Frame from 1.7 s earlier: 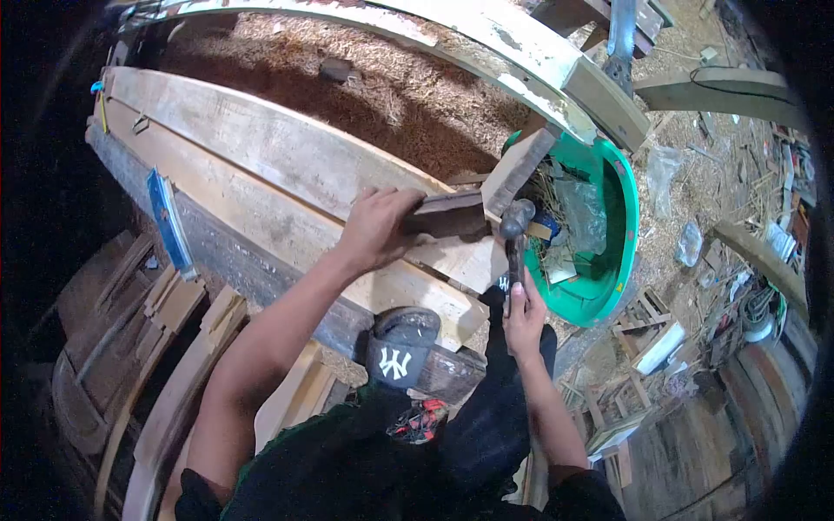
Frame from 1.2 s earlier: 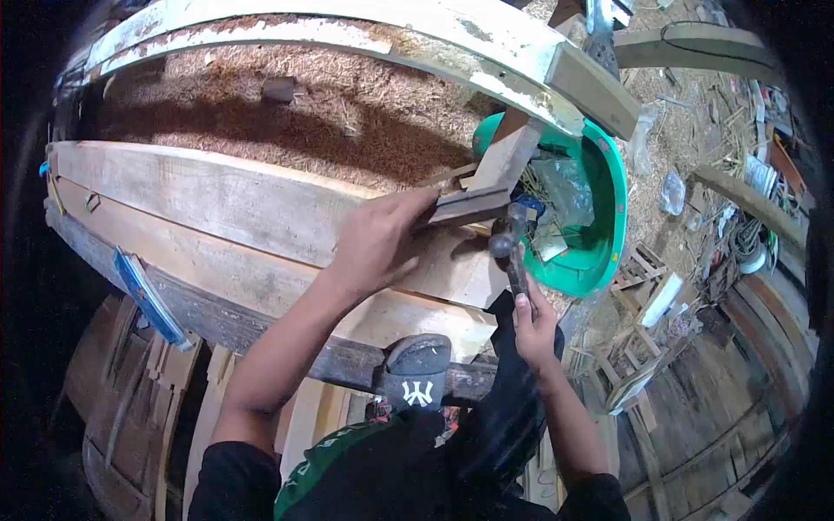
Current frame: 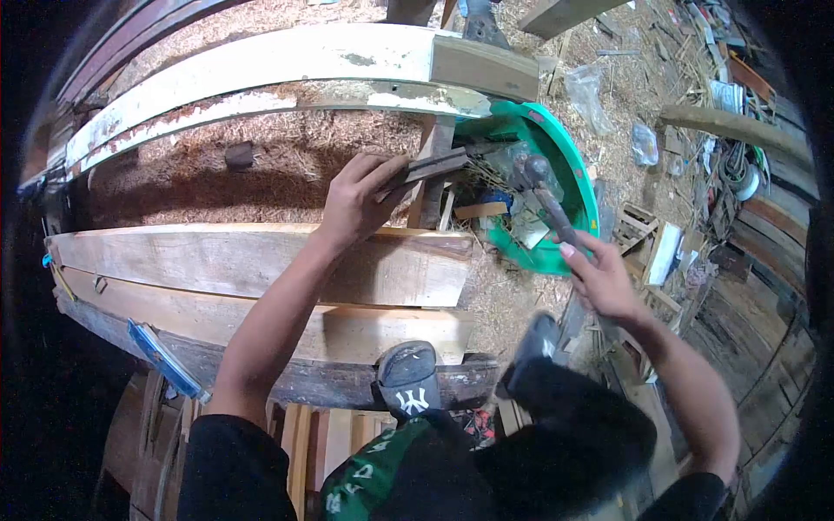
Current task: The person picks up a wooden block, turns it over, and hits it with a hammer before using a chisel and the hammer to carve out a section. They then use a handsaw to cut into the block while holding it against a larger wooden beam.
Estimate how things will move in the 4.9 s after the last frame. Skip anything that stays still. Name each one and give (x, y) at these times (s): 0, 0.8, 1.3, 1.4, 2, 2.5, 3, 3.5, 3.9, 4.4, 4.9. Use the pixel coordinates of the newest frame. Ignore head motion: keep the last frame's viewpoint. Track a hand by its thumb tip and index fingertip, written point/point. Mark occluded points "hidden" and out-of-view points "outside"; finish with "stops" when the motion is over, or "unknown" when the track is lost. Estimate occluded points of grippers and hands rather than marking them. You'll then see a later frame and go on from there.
dark split wooden block: (427, 168) (438, 192) (434, 195) (435, 196) (426, 200) (433, 199) (427, 194) (429, 187) (426, 188) (435, 188) (433, 184)
ball-peen hammer: (553, 210) (541, 220) (530, 226) (530, 223) (503, 221) (521, 213) (510, 222) (502, 219) (497, 217) (518, 215) (520, 215)
left hand: (404, 185)/(408, 156) (428, 197)/(420, 174) (425, 198)/(415, 170) (424, 201)/(419, 170) (416, 212)/(418, 183) (416, 216)/(422, 186) (414, 206)/(420, 181) (410, 207)/(414, 178) (407, 206)/(412, 176) (416, 204)/(414, 184) (414, 202)/(411, 178)
right hand: (563, 249)/(554, 242) (545, 254)/(528, 243) (536, 258)/(518, 251) (535, 256)/(518, 249) (513, 262)/(508, 239) (526, 253)/(523, 229) (521, 266)/(506, 245) (510, 261)/(495, 246) (508, 261)/(496, 242) (525, 260)/(513, 235) (525, 256)/(517, 230)

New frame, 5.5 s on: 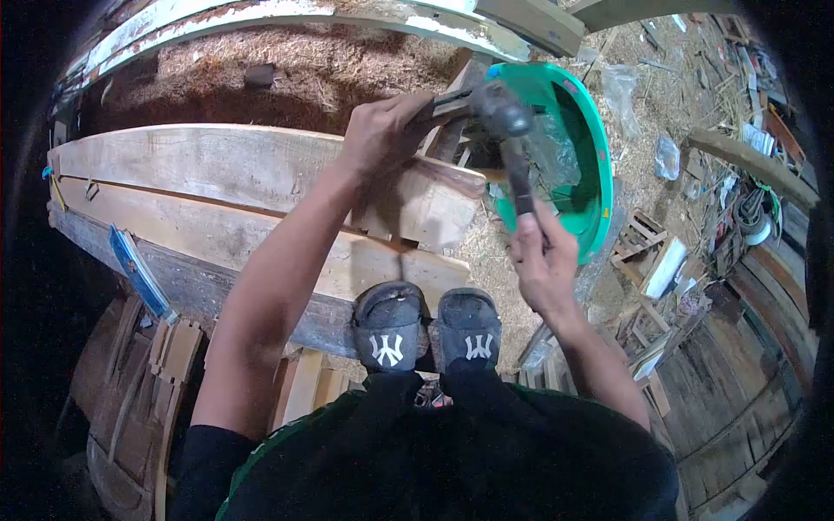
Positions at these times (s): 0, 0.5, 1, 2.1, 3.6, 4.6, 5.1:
dark split wooden block: (450, 107) (444, 108) (453, 103) (455, 228) (470, 252) (491, 226) (514, 171)
ball-peen hammer: (516, 172) (508, 154) (579, 187) (545, 188) (547, 202) (593, 196) (595, 187)
left hand: (436, 120)/(437, 95) (428, 123)/(433, 93) (428, 121)/(430, 90) (429, 239)/(436, 204) (437, 266)/(459, 232) (439, 237)/(432, 182) (471, 160)/(463, 129)
right hand: (521, 214)/(517, 189) (516, 197)/(515, 174) (571, 217)/(554, 209) (513, 230)/(519, 218) (508, 263)/(520, 230) (546, 247)/(561, 207) (559, 218)/(562, 206)

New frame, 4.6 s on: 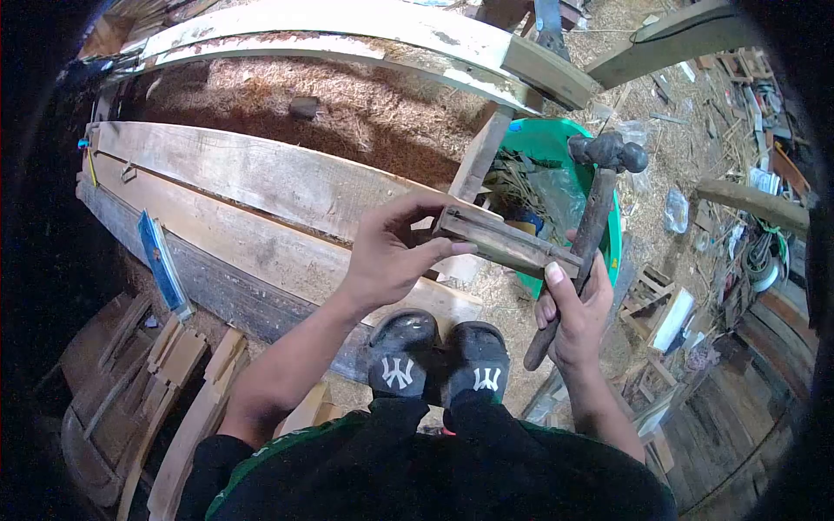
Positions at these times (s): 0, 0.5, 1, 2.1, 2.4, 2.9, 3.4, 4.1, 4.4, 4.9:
dark split wooden block: (507, 244) (528, 203) (530, 144) (518, 141) (531, 142) (534, 140) (533, 147) (516, 144) (525, 152) (524, 148)
ball-peen hammer: (593, 221) (595, 198) (572, 152) (518, 117) (516, 142) (513, 149) (502, 143) (532, 151) (544, 160) (552, 168)
left hand: (463, 249)/(461, 202) (493, 193)/(487, 167) (501, 152)/(503, 132) (482, 152)/(481, 132) (483, 153)/(483, 132) (491, 151)/(484, 129) (483, 157)/(481, 136) (482, 157)/(475, 138) (489, 161)/(481, 140) (493, 158)/(483, 138)
right hand: (553, 264)/(567, 234) (565, 245)/(569, 237) (558, 227)/(554, 224) (540, 210)/(532, 193) (530, 225)/(526, 214) (525, 231)/(529, 205) (523, 225)/(528, 198) (540, 229)/(533, 206) (545, 212)/(533, 222) (546, 210)/(536, 212)

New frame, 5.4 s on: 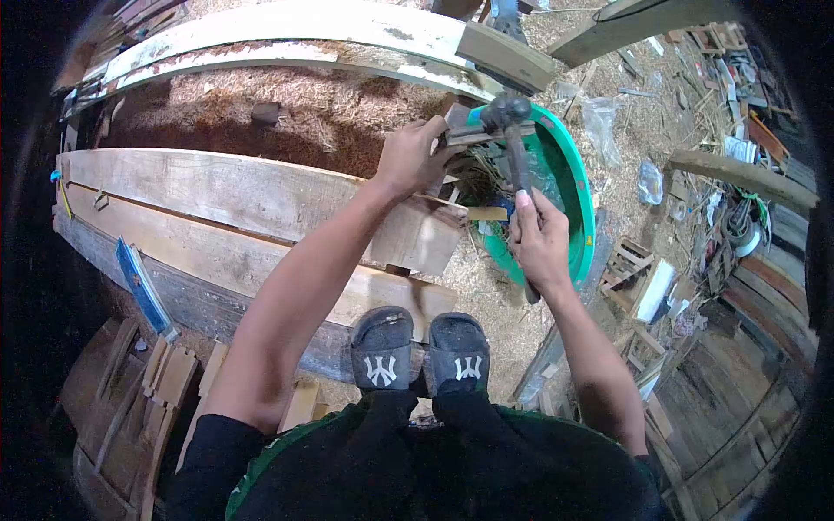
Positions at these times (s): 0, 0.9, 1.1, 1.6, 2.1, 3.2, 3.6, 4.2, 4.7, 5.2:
dark split wooden block: (489, 134) (327, 142) (332, 150) (332, 154) (333, 154) (400, 179) (411, 193) (413, 201) (397, 197) (398, 196)
ball-peen hammer: (519, 167) (395, 138) (411, 134) (426, 149) (423, 162) stops
left hand: (460, 149)/(445, 134) (275, 143)/(289, 138) (279, 146)/(293, 149) (283, 144)/(295, 154) (283, 143)/(294, 155) (351, 160)/(359, 151) (375, 187)/(378, 166) (370, 195)/(374, 172) (357, 189)/(364, 168) (356, 199)/(367, 173)
right hand: (521, 199)/(511, 206) (433, 165)/(443, 141) (442, 165)/(456, 141) (446, 173)/(461, 142) (548, 157)/(553, 138) (435, 213)/(446, 146) (451, 222)/(453, 167) (445, 218)/(461, 166) (442, 231)/(450, 180) (441, 220)/(444, 180)

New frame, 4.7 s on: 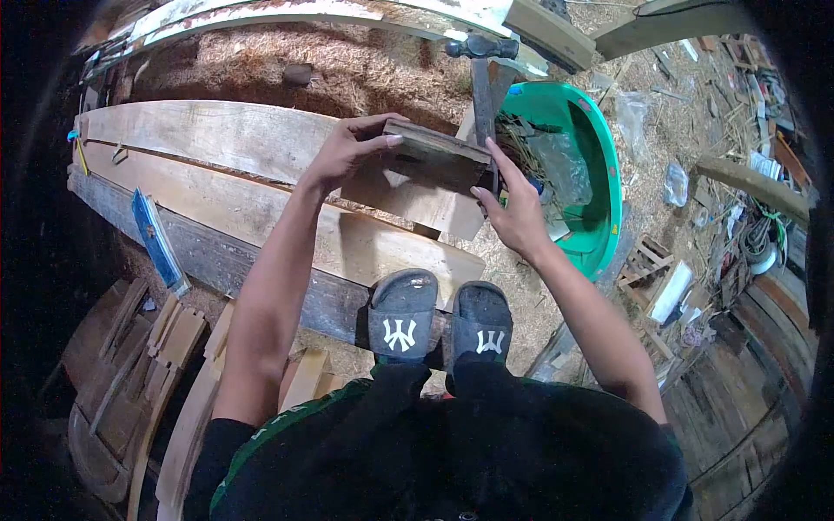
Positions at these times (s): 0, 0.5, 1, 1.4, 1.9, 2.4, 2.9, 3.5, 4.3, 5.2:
dark split wooden block: (437, 154) (438, 152) (434, 152) (432, 151) (438, 160) (466, 139) (476, 123) (475, 124) (481, 120) (431, 124)
left hand: (397, 141)/(405, 122) (394, 152)/(407, 128) (394, 155)/(410, 130) (394, 153)/(409, 129) (391, 142)/(405, 135) (410, 130)/(419, 119) (423, 117)/(430, 109) (419, 116)/(427, 109) (428, 128)/(426, 104) (387, 112)/(392, 106)
right hand: (479, 193)/(492, 142) (482, 179)/(486, 141) (458, 156)/(479, 141) (469, 159)/(475, 159) (465, 186)/(472, 163) (495, 159)/(494, 134) (509, 140)/(512, 119) (511, 142)/(510, 120) (515, 141)/(517, 123) (548, 49)/(569, 18)

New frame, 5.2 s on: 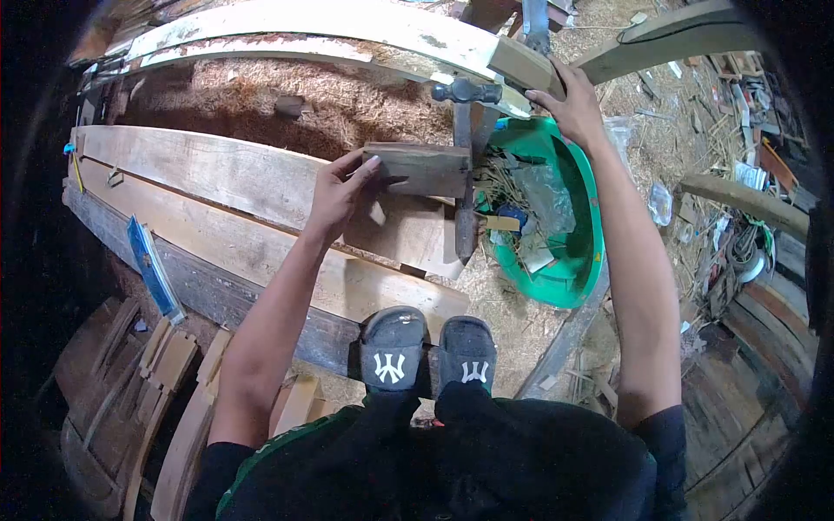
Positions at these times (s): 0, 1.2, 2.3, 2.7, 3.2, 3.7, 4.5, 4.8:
dark split wooden block: (417, 171) (364, 163) (317, 181) (291, 200) (279, 200) (314, 172) (481, 105) (510, 112)
smooth brown wooden block: (526, 69) (450, 127) (388, 147) (360, 165) (354, 193) (370, 210) stops
left hand: (375, 161)/(380, 153) (314, 163)/(326, 155) (273, 190)/(283, 183) (249, 216)/(263, 207) (234, 220)/(251, 208) (266, 192)/(276, 177) (422, 76)/(426, 67) (469, 82)/(468, 69)
right hand: (531, 91)/(552, 57) (465, 139)/(462, 115) (404, 177)/(400, 131) (378, 193)/(372, 152) (372, 211)/(375, 178) (424, 165)/(424, 138) (515, 140)/(520, 123) (531, 155)/(538, 142)

